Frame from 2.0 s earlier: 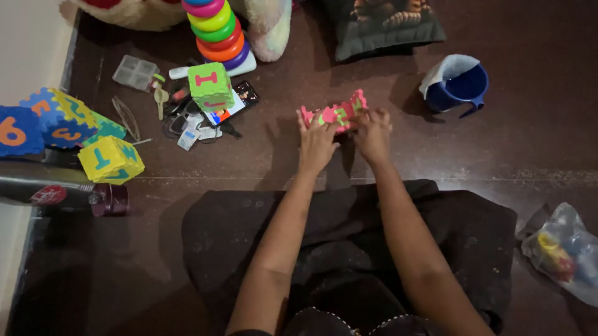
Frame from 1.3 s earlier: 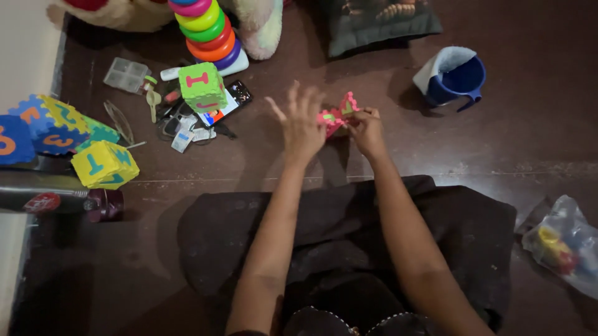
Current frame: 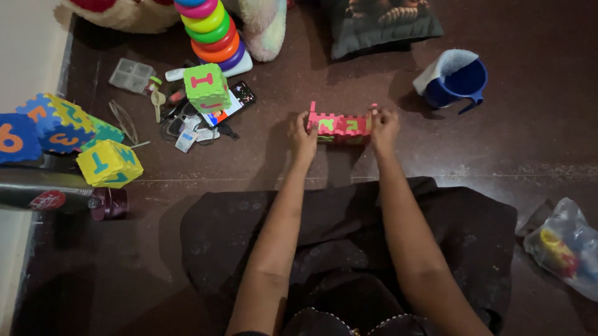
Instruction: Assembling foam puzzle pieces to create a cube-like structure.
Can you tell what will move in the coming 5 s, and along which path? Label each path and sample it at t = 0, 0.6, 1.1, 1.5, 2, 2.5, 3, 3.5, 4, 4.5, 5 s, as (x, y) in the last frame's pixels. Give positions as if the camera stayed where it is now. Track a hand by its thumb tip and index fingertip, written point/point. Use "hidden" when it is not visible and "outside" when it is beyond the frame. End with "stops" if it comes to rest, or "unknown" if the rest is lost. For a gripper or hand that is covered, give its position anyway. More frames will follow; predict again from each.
pink foam puzzle cube assembly: (339, 127) (323, 120) (310, 116) (314, 118) (317, 120) (328, 130) (332, 130) (328, 132) (326, 132) (330, 135) (326, 141)
pink foam tile with green M: (371, 120) (350, 134) (338, 143) (345, 146) (339, 155) (349, 134) (349, 137) (352, 140) (353, 141) (386, 120) (336, 131)
left hand: (317, 124)/(306, 113) (323, 124)/(286, 110) (321, 134)/(286, 112) (325, 134)/(289, 110) (321, 137)/(292, 109) (315, 137)/(316, 113) (323, 130)/(318, 117) (312, 128)/(309, 120) (312, 126)/(309, 121) (318, 126)/(315, 120) (319, 134)/(320, 121)
right hand: (375, 112)/(376, 110) (357, 133)/(358, 115) (346, 144)/(346, 136) (355, 148)/(349, 139) (352, 154)/(340, 143) (355, 144)/(356, 143) (354, 145)/(360, 136) (353, 140)/(360, 126) (349, 146)/(357, 129) (373, 121)/(404, 107) (326, 142)/(335, 118)

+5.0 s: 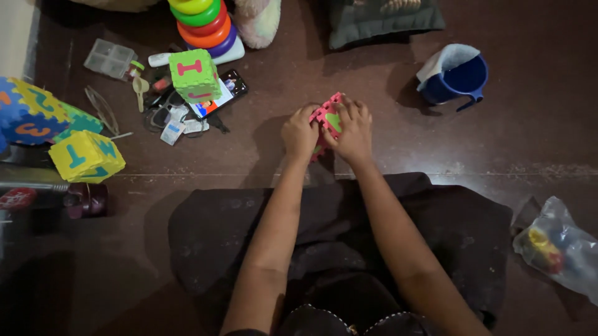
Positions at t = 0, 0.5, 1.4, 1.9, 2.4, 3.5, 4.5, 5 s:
pink foam puzzle cube assembly: (322, 128) (323, 130) (324, 131) (322, 131) (331, 141) (331, 145) (333, 148) (337, 148)
pink foam tile with green M: (334, 119) (335, 116) (339, 112) (338, 111) (340, 123) (336, 128) (334, 130) (339, 130)
left hand: (315, 120)/(317, 106) (315, 118)/(317, 106) (316, 117)/(318, 107) (321, 112)/(320, 107) (328, 115)/(322, 113) (325, 114)/(326, 107) (319, 111)/(326, 113) (334, 114)/(332, 113)
right hand: (323, 129)/(334, 104) (324, 128)/(332, 107) (326, 126)/(326, 107) (325, 128)/(326, 109) (344, 107)/(345, 104) (348, 111)/(353, 110) (365, 111)/(359, 108) (347, 123)/(346, 111)

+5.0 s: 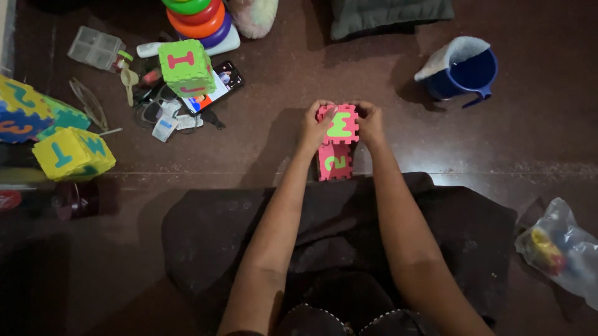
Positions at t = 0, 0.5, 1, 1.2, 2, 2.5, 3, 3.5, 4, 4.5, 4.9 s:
pink foam puzzle cube assembly: (336, 143) (335, 143) (334, 142) (334, 145) (332, 145) (335, 139) (342, 136) (345, 134) (336, 123) (346, 120) (350, 128)
pink foam tile with green M: (339, 124) (338, 125) (336, 123) (334, 125) (332, 126) (335, 119) (341, 115) (340, 114) (320, 124) (327, 134) (336, 146)
left hand: (335, 108)/(333, 106) (333, 109)/(332, 106) (327, 105)/(331, 106) (326, 107)/(327, 107) (318, 109)/(325, 109) (320, 101)/(327, 102) (326, 106)/(312, 98) (330, 131)/(325, 112) (331, 136)/(298, 103) (332, 151)/(305, 116) (332, 155)/(307, 99)
right hand: (348, 116)/(346, 104) (350, 104)/(345, 102) (342, 106)/(341, 106) (339, 107)/(341, 108) (347, 105)/(349, 106) (343, 97)/(339, 98) (349, 116)/(359, 102) (348, 114)/(360, 93) (347, 128)/(341, 112) (372, 115)/(379, 105) (370, 118)/(373, 107)

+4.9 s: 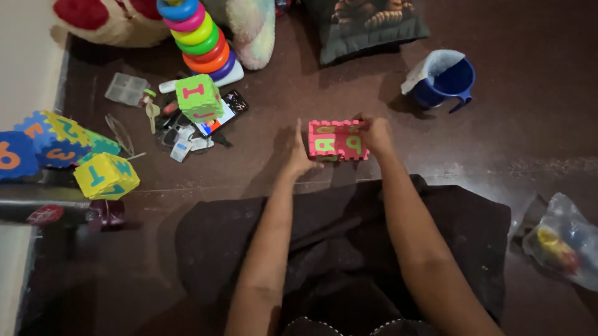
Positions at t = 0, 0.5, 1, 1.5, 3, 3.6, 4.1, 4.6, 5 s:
pink foam puzzle cube assembly: (335, 141) (333, 143) (329, 141) (324, 147) stops
pink foam tile with green 5: (349, 127) (352, 126) (340, 104) (312, 139) (321, 139) (321, 141) stops
left hand: (323, 167)/(296, 119) (323, 163)/(306, 124) (324, 157)/(304, 124) (322, 153)/(311, 130) (329, 158)/(311, 127) (309, 140)/(304, 132) (307, 135)/(306, 133) (309, 133)/(310, 132) (301, 135)/(305, 133)
right hand: (352, 130)/(355, 121) (360, 131)/(358, 122) (349, 115)/(351, 102) (307, 157)/(313, 132) (318, 159)/(316, 144) (320, 140)/(319, 129) (324, 134)/(323, 118) (332, 127)/(328, 128) (328, 125)/(321, 126)

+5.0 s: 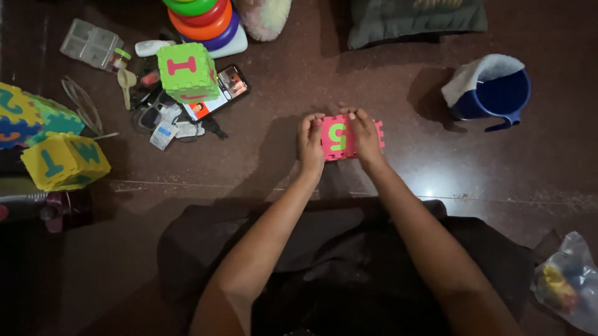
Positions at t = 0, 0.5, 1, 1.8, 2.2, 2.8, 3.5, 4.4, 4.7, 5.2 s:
pink foam puzzle cube assembly: (339, 141) (341, 140) (340, 142) (334, 139) (340, 135) (340, 138) (352, 126) (346, 106) (342, 115) (343, 124)
left hand: (317, 121)/(321, 118) (324, 119)/(323, 115) (325, 124)/(323, 116) (324, 116)/(322, 117) (332, 119)/(326, 110) (334, 152)/(321, 109) (345, 156)/(340, 104) (343, 137)/(313, 88) (341, 139)/(315, 91) (347, 145)/(326, 102)
right hand: (351, 115)/(342, 114) (353, 114)/(351, 108) (341, 122)/(349, 116) (342, 115)/(341, 109) (367, 133)/(359, 128) (351, 150)/(353, 138) (347, 136)/(346, 136) (393, 94)/(409, 78) (348, 126)/(370, 76) (348, 151)/(353, 92)

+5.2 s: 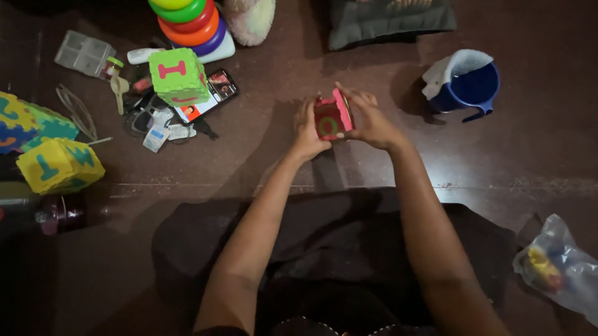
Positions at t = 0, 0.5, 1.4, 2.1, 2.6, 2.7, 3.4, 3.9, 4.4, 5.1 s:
pink foam puzzle cube assembly: (332, 117) (331, 117) (327, 113) (333, 121) (335, 121) (334, 122) (334, 121) (334, 131) (336, 130) (344, 131)
left hand: (337, 138)/(314, 97) (330, 142)/(313, 101) (342, 134)/(313, 92) (318, 105)/(316, 100) (321, 102)/(318, 101) (329, 101)/(325, 101) (330, 102)/(324, 101) (334, 108)/(331, 102) (321, 110)/(316, 109) (342, 109)/(333, 110)
right hand: (337, 141)/(338, 85) (329, 142)/(322, 94) (318, 126)/(324, 93) (354, 102)/(348, 91) (350, 99)/(343, 96) (350, 99)/(343, 98) (363, 100)/(355, 103) (341, 110)/(338, 107) (355, 112)/(348, 108) (355, 109)/(350, 105)

